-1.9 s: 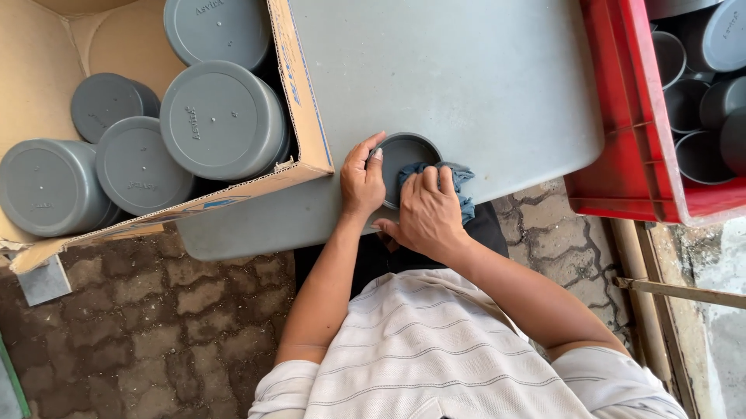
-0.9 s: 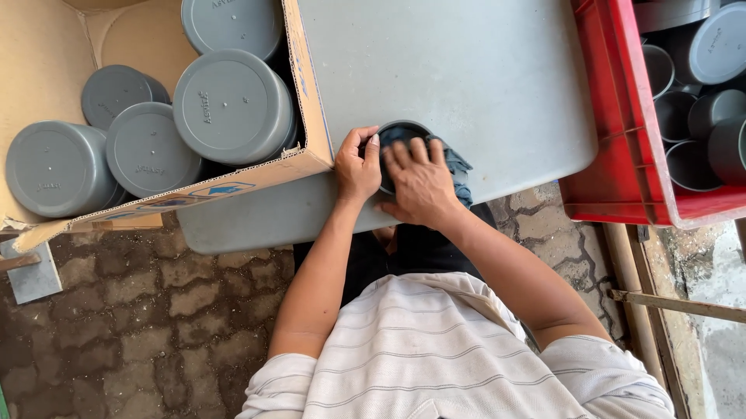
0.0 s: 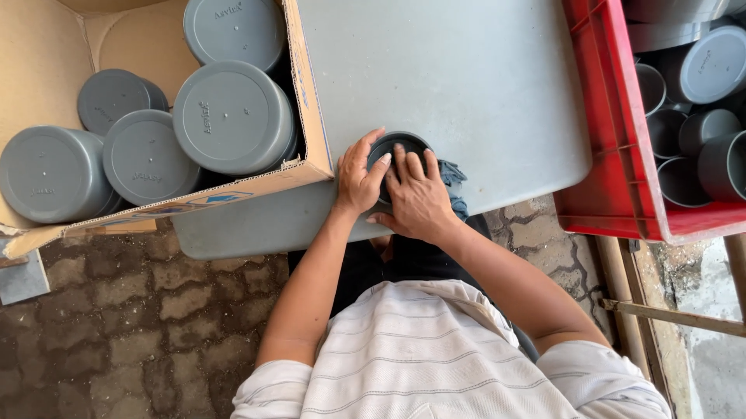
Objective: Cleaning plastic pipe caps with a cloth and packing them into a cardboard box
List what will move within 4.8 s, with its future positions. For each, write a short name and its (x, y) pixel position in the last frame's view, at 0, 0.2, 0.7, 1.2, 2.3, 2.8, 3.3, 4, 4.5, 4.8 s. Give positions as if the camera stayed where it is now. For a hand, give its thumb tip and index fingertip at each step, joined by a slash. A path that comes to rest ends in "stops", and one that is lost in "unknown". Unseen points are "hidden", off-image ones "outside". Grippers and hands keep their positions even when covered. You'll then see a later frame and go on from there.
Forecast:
dark blue cloth: (443, 179) (444, 181) (431, 179) (435, 174) (428, 191) (432, 161) stops
right hand: (370, 224)/(388, 164) (376, 220)/(389, 161) (391, 214)/(400, 176) (384, 224)/(383, 166) (405, 195)/(402, 190) (370, 204)/(389, 149) (364, 212)/(403, 164) (369, 224)/(391, 153) (377, 216)/(396, 162) (386, 212)/(387, 163)

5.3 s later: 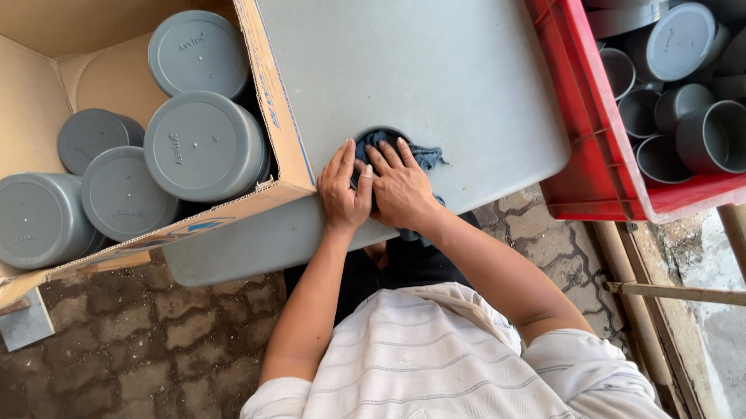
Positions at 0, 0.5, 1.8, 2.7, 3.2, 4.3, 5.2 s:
dark blue cloth: (406, 164) (420, 181) (403, 160) (415, 171) (409, 168) (413, 167) (417, 167)
right hand: (368, 211)/(358, 163) (371, 212)/(383, 195) (369, 232)/(362, 177) (367, 224)/(376, 166) (366, 229)/(364, 177) (367, 234)/(368, 196) (371, 222)/(366, 184)

